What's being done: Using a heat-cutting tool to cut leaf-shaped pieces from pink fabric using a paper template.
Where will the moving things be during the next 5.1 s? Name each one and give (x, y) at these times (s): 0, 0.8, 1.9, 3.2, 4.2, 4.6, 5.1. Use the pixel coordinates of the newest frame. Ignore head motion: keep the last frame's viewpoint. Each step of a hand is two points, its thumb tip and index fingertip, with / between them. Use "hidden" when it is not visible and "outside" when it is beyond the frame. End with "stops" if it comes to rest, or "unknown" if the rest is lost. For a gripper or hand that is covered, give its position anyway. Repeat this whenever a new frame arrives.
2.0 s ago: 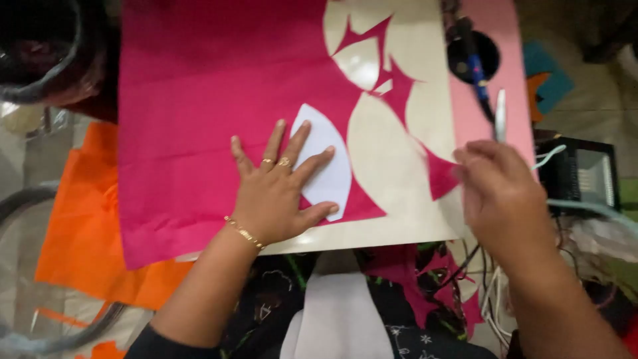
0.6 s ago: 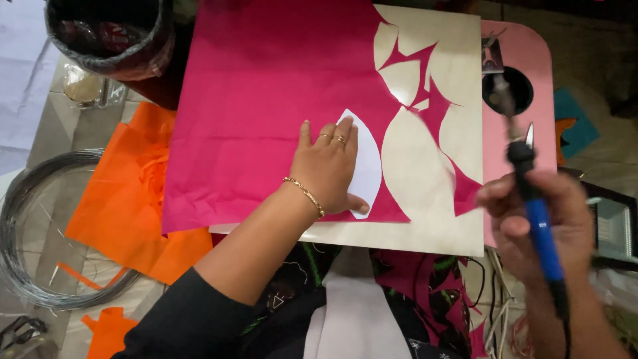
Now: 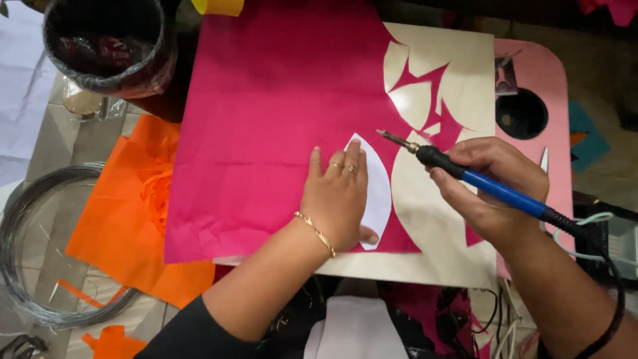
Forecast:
blue soldering iron heat cutter: (469, 177) (431, 153) (429, 155) (436, 157) (447, 169) (451, 176) (452, 180)
right hand: (430, 171)/(453, 162) (402, 157)/(417, 145) (401, 157)/(415, 148) (406, 162)/(417, 148) (417, 173)/(428, 161) (420, 180)/(434, 167) (423, 183)/(437, 171)

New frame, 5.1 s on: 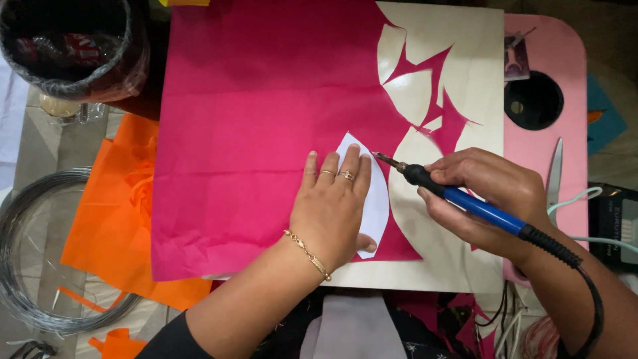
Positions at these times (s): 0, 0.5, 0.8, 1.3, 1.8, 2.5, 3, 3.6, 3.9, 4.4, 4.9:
blue soldering iron heat cutter: (453, 194) (457, 206) (458, 210) (461, 218) (463, 218) (457, 212) (434, 175) (424, 170) (438, 181) (454, 203) (457, 216)
left hand: (372, 248)/(367, 156) (373, 249)/(374, 165) (375, 248)/(374, 164) (375, 247)/(374, 165) (373, 247)/(374, 166) (367, 215)/(359, 153) (367, 217)/(355, 149) (367, 215)/(354, 148) (366, 216)/(359, 155) (366, 213)/(364, 157) (367, 211)/(371, 163)
right hand: (420, 195)/(435, 182) (423, 204)/(439, 191) (424, 207)/(439, 194) (427, 212)/(441, 202) (429, 213)/(444, 203) (426, 203)/(441, 197) (400, 170)/(416, 158) (391, 165)/(408, 155) (407, 177)/(422, 166) (422, 195)/(440, 188) (426, 205)/(444, 197)

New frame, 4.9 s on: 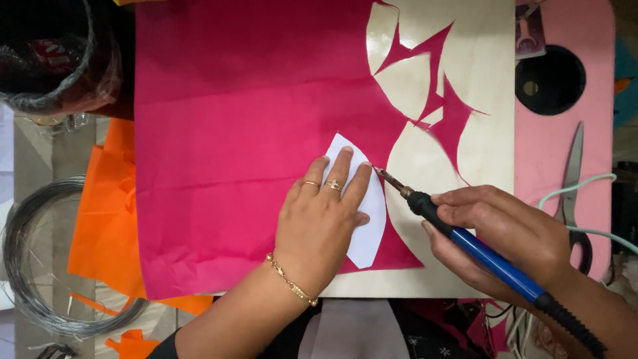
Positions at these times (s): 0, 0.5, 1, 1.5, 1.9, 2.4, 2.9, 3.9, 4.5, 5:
blue soldering iron heat cutter: (459, 236) (459, 244) (460, 257) (460, 266) (460, 278) (460, 290) (457, 303) (461, 327) (450, 322) (441, 335)
left hand: (363, 218)/(364, 167) (373, 246)/(366, 167) (373, 252)/(366, 168) (371, 251)/(366, 169) (372, 251)/(365, 168) (372, 250)/(365, 169) (373, 251)/(365, 169) (375, 250)/(379, 192) stops
right hand: (423, 222)/(443, 215) (425, 228)/(444, 226) (426, 241)/(446, 240) (426, 249)/(446, 249) (427, 259)/(449, 259) (427, 269)/(449, 271) (427, 279)/(447, 285) (433, 293)/(456, 305) (424, 290)/(444, 301) (418, 306)/(438, 313)

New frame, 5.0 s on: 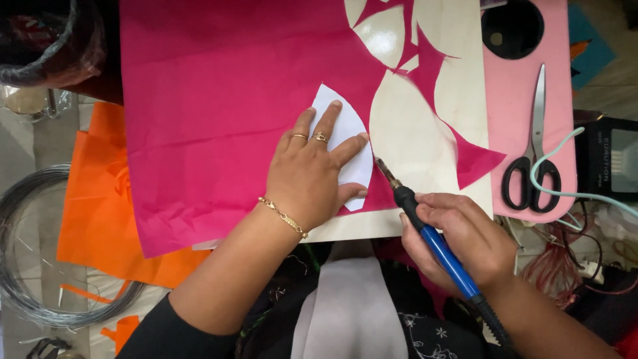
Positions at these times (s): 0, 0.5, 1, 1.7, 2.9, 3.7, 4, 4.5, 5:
blue soldering iron heat cutter: (427, 233) (422, 240) (422, 245) (415, 252) (408, 268) (411, 275) (407, 271) (403, 273) (399, 281)
left hand: (364, 191)/(364, 134) (365, 192)/(364, 134) (360, 202)/(363, 134) stops
right hand: (404, 213)/(423, 214) (399, 219)/(419, 224) (400, 224)/(419, 227) (392, 231)/(411, 235) (389, 245)/(405, 252) (389, 251)/(409, 258) (386, 244)/(405, 254) (384, 250)/(401, 257) (379, 257)/(396, 265)

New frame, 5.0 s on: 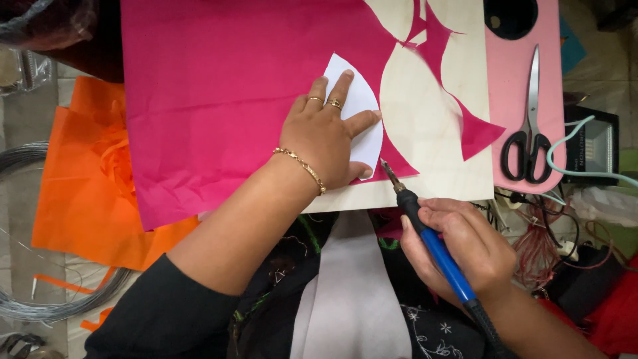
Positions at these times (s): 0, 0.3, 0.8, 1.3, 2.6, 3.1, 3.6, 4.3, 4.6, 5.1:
blue soldering iron heat cutter: (427, 236) (425, 240) (425, 246) (424, 252) (471, 264) (453, 143) (476, 118) (446, 20) (420, 8) outside
triangular pink fabric scrap: (396, 166) (396, 166) (396, 166) (396, 166) (396, 166) (396, 159) (415, 147) (433, 129) (440, 122) (440, 122)
left hand: (370, 171)/(377, 113) (370, 171)/(377, 113) (370, 170)/(377, 112) (370, 172)/(376, 112) (371, 173)/(378, 114) (372, 171)/(378, 113) (373, 171)/(376, 112) (370, 173)/(354, 91) stops
right hand: (405, 216)/(424, 221) (405, 220)/(425, 227) (402, 228)/(421, 232) (402, 235)/(420, 237) (442, 244)/(456, 237) (390, 167)/(438, 135) (416, 145)/(465, 108) (381, 55)/(429, 14) (360, 56)/outside (380, 21)/outside

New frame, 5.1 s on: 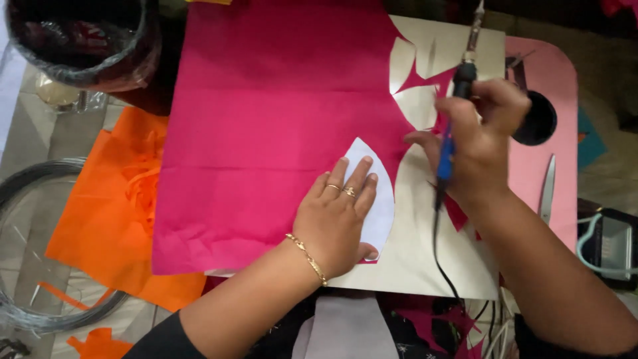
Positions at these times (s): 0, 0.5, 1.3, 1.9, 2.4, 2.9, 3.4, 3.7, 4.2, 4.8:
blue soldering iron heat cutter: (454, 115) (527, 157) (383, 155) (375, 163) (378, 159) (380, 154) (382, 148) (385, 144) (386, 137) (389, 132)
left hand: (377, 255)/(373, 177) (399, 236)/(373, 181) (425, 261)/(377, 193) (423, 262)/(373, 190) (426, 263)/(379, 190) (427, 259)/(372, 185) (425, 258)/(371, 188) (426, 256)/(370, 185) (426, 253)/(373, 189) (427, 252)/(374, 189)
right hand: (406, 126)/(440, 104) (484, 149)/(507, 134) (347, 169)/(363, 165) (344, 175)/(356, 169) (347, 172)/(362, 166) (351, 166)/(362, 162) (354, 161)/(363, 157) (357, 157)/(366, 150) (356, 151)/(364, 146) (357, 144)/(366, 139)

